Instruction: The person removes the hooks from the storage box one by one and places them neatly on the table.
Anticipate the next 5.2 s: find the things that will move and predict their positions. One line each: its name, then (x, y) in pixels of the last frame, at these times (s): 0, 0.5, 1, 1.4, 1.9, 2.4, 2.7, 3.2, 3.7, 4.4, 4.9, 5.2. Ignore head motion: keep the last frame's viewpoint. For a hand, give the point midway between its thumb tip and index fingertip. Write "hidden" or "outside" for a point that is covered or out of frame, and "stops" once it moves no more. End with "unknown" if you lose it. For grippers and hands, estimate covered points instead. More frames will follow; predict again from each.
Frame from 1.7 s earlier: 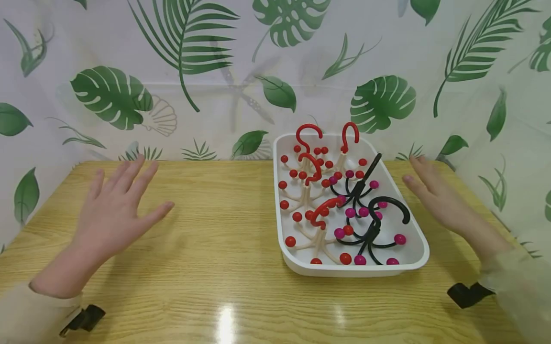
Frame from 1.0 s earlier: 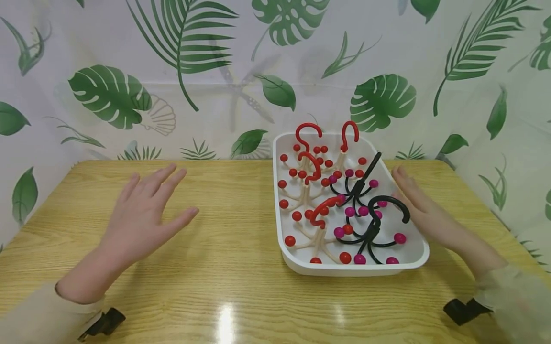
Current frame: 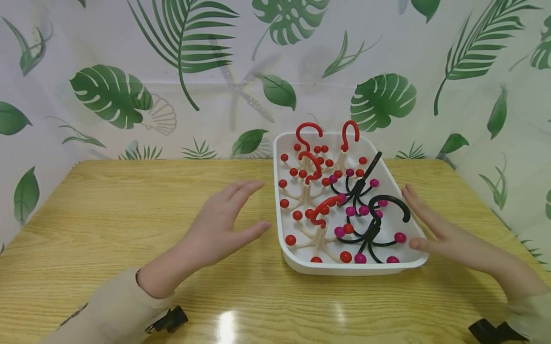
beige multi-prong hanger with red hook: (320, 234) (320, 234) (320, 234) (320, 234) (320, 234) (322, 231) (321, 225) (320, 219) (308, 210) (247, 182) (221, 177) (213, 174)
left hand: (276, 200) (302, 201) (320, 202) (325, 202) (331, 205) (337, 202) (336, 194) (333, 185) (316, 171) (255, 147) (227, 145) (218, 144)
right hand: (402, 211) (401, 223) (400, 225) stops

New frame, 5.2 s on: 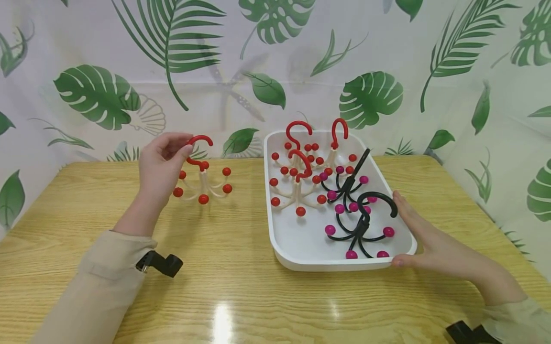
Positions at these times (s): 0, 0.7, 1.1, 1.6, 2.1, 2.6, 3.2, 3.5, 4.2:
beige multi-prong hanger with red hook: (202, 174) (197, 166) stops
left hand: (208, 144) (200, 139) (197, 138) (196, 139) (195, 139) (199, 132) (284, 156) (318, 180) (361, 198)

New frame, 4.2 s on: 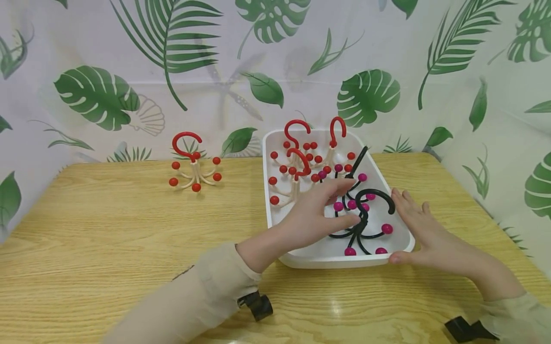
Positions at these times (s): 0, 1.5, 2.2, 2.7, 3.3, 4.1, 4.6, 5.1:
black multi-prong hanger with magenta tips: (361, 224) (357, 222) (332, 207) (302, 193) (256, 161) (233, 156) (235, 161) (238, 163)
left hand: (359, 197) (369, 202) (352, 174) (318, 156) (264, 128) (236, 131) (238, 138) (242, 142)

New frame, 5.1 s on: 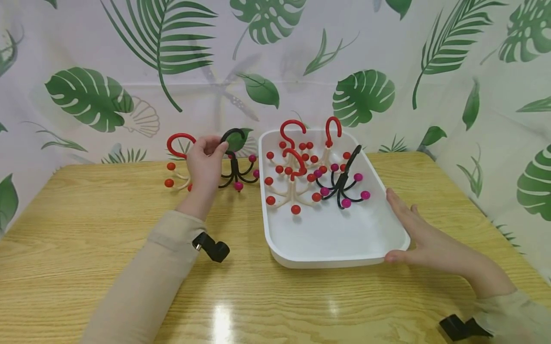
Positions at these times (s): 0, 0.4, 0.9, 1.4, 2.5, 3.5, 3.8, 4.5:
beige multi-prong hanger with red hook: (292, 184) (292, 184) (292, 184) (292, 184) (292, 184) (294, 186) (295, 185) (277, 181)
left hand: (238, 143) (238, 145) (236, 146) (234, 138) (312, 163) (311, 162) (312, 160) (296, 149)

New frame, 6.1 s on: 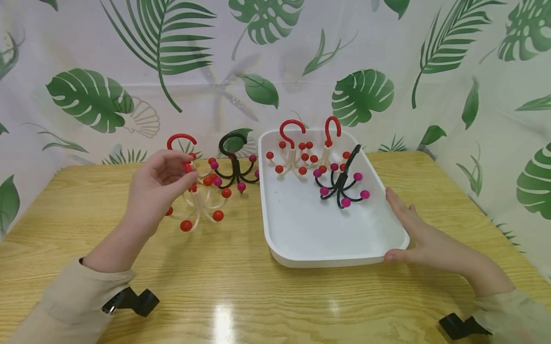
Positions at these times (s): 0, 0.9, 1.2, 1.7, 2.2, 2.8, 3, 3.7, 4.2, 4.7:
beige multi-prong hanger with red hook: (195, 195) (184, 195) (183, 195) stops
left hand: (211, 167) (197, 168) (193, 167) (191, 169) (189, 168) (184, 168) (181, 162) (240, 149) (304, 156) (339, 160)

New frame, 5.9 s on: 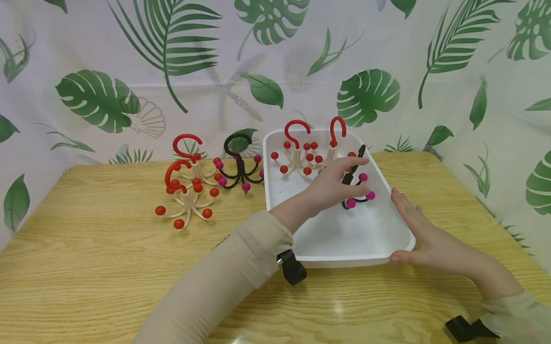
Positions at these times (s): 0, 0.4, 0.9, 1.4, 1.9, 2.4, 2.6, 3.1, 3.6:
black multi-prong hanger with magenta tips: (347, 180) (347, 189) (343, 196) (324, 189) (285, 183) (254, 180) (246, 182) (233, 189) (235, 194)
left hand: (369, 175) (366, 176) (359, 171) (337, 160) (294, 149) (258, 147) (249, 148) (236, 155) (240, 162)

